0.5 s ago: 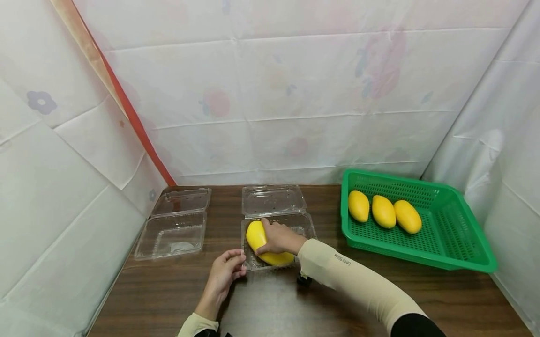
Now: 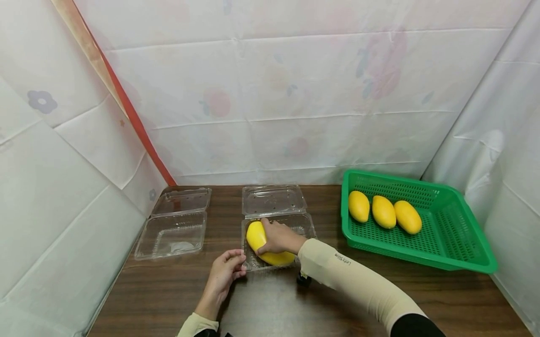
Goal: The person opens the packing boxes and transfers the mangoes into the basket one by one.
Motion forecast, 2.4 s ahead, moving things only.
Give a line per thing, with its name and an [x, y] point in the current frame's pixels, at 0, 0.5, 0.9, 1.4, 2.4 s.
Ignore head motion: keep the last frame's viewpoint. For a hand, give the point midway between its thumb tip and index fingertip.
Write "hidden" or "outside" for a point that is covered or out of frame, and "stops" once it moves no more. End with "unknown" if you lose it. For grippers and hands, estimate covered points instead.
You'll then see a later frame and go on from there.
large yellow mango: [267, 247] [269, 245] [271, 241] [275, 237] hidden
right hand: [251, 238] [252, 235] [254, 231] [257, 227] unknown

